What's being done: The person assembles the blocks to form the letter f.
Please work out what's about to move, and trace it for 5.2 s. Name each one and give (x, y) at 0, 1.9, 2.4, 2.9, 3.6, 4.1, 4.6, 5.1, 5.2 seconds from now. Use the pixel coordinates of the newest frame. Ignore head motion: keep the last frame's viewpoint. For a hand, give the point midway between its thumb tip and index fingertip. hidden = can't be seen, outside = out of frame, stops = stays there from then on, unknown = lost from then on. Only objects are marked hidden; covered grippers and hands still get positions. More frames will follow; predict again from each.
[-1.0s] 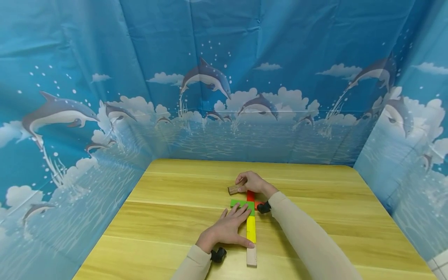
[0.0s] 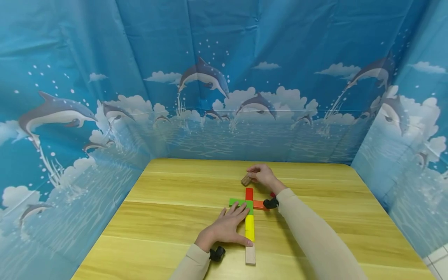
right hand: (255, 172) (259, 178) (265, 174) (275, 180) (281, 192) (281, 193) (282, 193) (279, 191) (278, 189)

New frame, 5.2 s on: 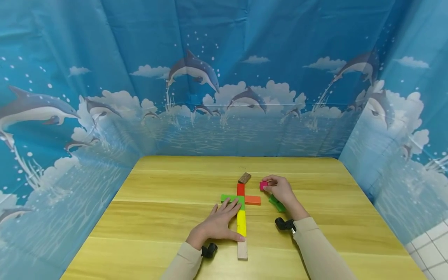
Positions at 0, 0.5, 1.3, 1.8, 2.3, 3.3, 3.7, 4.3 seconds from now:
magenta square block: (264, 186) (261, 180) (257, 175) stops
right hand: (270, 184) (267, 179) (264, 173) (263, 171) (261, 171) (264, 169) (269, 173) (278, 188)

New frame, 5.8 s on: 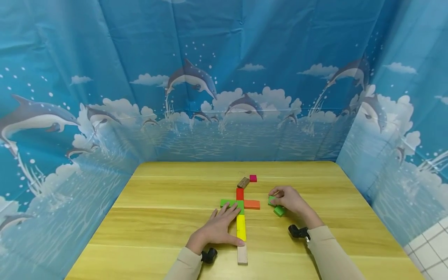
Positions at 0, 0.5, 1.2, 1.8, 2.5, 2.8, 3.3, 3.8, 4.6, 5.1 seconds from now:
small green square block: (272, 201) (270, 195) (264, 184) (262, 181) stops
right hand: (276, 198) (275, 192) (270, 180) (268, 178) (267, 178) (267, 178) (269, 176) (274, 179) (280, 197) (283, 205)

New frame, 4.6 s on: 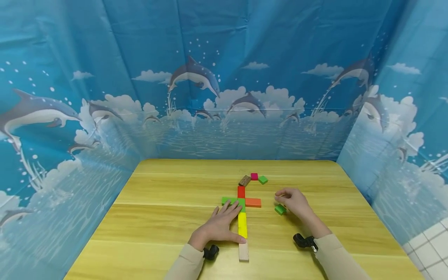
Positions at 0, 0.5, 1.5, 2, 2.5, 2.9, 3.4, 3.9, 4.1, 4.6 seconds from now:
small green square block: (280, 209) (280, 210) (279, 208) (278, 207) (277, 205) (274, 196) (269, 189) (267, 186) (267, 186) hidden
right hand: (281, 196) (284, 204) (284, 207) (284, 206) (284, 202) (281, 193) (275, 185) stops

